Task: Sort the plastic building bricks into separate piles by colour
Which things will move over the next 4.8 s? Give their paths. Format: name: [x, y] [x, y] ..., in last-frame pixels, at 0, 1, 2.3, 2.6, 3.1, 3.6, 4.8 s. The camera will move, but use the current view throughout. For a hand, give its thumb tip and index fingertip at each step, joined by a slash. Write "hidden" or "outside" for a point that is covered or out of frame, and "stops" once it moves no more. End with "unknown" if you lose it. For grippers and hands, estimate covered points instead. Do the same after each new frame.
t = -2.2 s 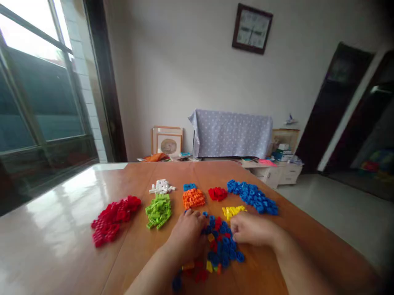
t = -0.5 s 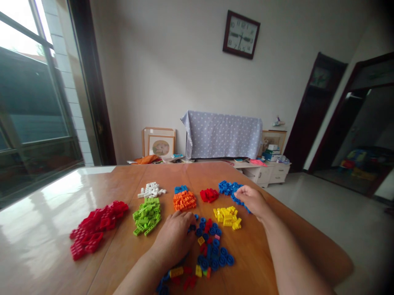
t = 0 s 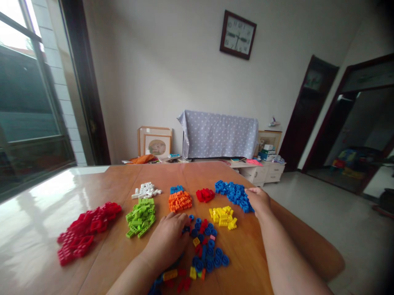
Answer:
small blue brick: hidden hidden [191, 218] [199, 223] [247, 189] [246, 191] hidden
left hand: [186, 234]/[188, 231] [189, 229]/[190, 228] [197, 226]/[197, 218] [200, 222]/[197, 210] [193, 214]/[189, 207] [189, 213]/[186, 207] [189, 227]/[194, 226]
right hand: [245, 190]/[246, 191] [244, 192]/[244, 195] [215, 207]/[213, 207] [199, 228]/[199, 228] [245, 188]/[246, 188] [245, 191]/[246, 189] [213, 229]/[213, 229]

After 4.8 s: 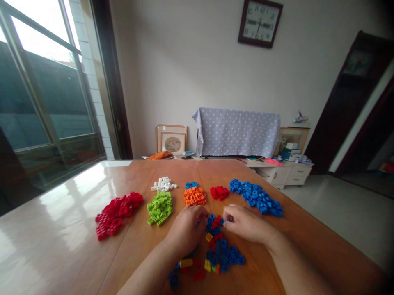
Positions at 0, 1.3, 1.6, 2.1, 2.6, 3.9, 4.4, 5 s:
small blue brick: [230, 219] [250, 180] [243, 182] hidden hidden hidden hidden hidden
left hand: [204, 221]/[208, 221] [200, 215]/[203, 217] stops
right hand: [228, 226]/[227, 226] [250, 180]/[249, 181] [246, 182]/[245, 184] [244, 188]/[245, 192] [247, 187]/[245, 186] [227, 218]/[225, 214] [225, 221]/[225, 218] [225, 217]/[225, 214]

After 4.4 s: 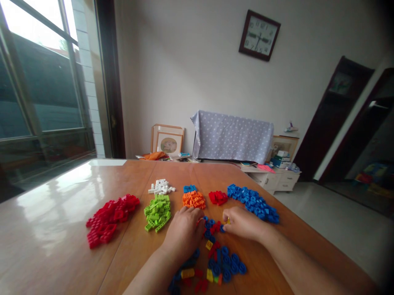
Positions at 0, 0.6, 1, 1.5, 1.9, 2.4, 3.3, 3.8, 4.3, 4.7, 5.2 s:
small blue brick: [222, 229] [223, 224] [240, 198] hidden hidden hidden hidden hidden hidden hidden hidden
left hand: [203, 220]/[204, 223] [203, 220]/[204, 223] [204, 220]/[205, 223] [204, 220]/[204, 223] [204, 220]/[204, 224] [205, 221]/[205, 225] [201, 220]/[202, 222] [204, 221]/[204, 224] [208, 227]/[207, 231] [210, 233]/[211, 232] [214, 228]/[214, 232]
right hand: [226, 227]/[226, 225] [226, 224]/[226, 221] [242, 201]/[241, 199] [242, 202]/[239, 201] [241, 199]/[239, 198] [238, 230]/[236, 229] [220, 232]/[218, 231] [221, 227]/[216, 231] [222, 239]/[219, 238] [220, 234]/[214, 231] [216, 229]/[214, 226]

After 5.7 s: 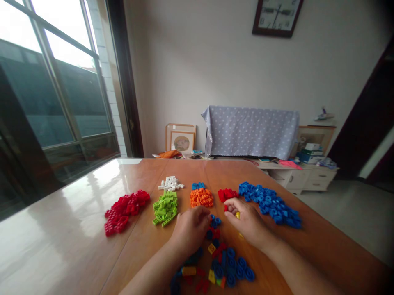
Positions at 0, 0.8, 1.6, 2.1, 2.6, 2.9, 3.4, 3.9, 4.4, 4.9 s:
small red brick: [226, 208] [232, 202] [213, 208] hidden hidden hidden hidden hidden hidden hidden
small red brick: hidden hidden hidden hidden [208, 217] [210, 210] [229, 200] [228, 201] hidden hidden
left hand: [209, 217]/[211, 219] [196, 207]/[198, 209] [190, 201]/[192, 205] stops
right hand: [229, 212]/[225, 206] [243, 204]/[237, 199] [227, 205]/[225, 204] [225, 204]/[223, 205] [212, 221]/[208, 218] [215, 213]/[213, 212] [235, 203]/[232, 202] [233, 204]/[231, 204] [233, 205]/[230, 203] [223, 221]/[214, 216]

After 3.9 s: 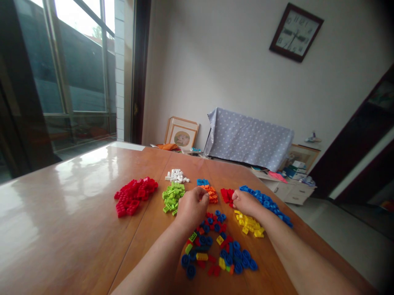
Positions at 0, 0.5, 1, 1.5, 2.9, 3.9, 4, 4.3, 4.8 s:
small blue brick: hidden [218, 213] [218, 213] [218, 213] [259, 189] hidden hidden hidden hidden
small blue brick: hidden hidden hidden hidden [219, 216] [217, 217] [217, 217] [218, 217] [248, 191]
right hand: [237, 203]/[235, 202] [237, 203]/[234, 201] [230, 216]/[221, 211] [223, 217]/[219, 214] [260, 190]/[260, 188] [219, 219]/[218, 218] [219, 220]/[218, 219] [221, 218]/[219, 217] [249, 193]/[247, 192]

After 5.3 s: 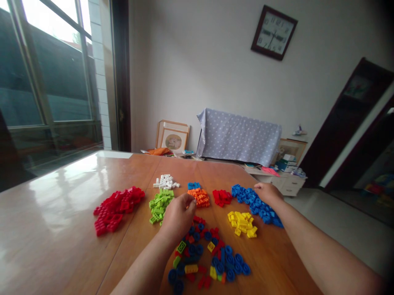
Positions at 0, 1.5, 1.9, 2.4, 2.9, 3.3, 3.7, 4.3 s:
small red brick: hidden [206, 218] [207, 217] [213, 206] [230, 198] [232, 200] hidden hidden
right hand: [255, 189]/[254, 188] [209, 215]/[206, 216] [210, 217]/[209, 215] [216, 210]/[214, 210] [234, 200]/[231, 199] [233, 198]/[232, 198] [238, 200]/[237, 201] [233, 200]/[230, 200]

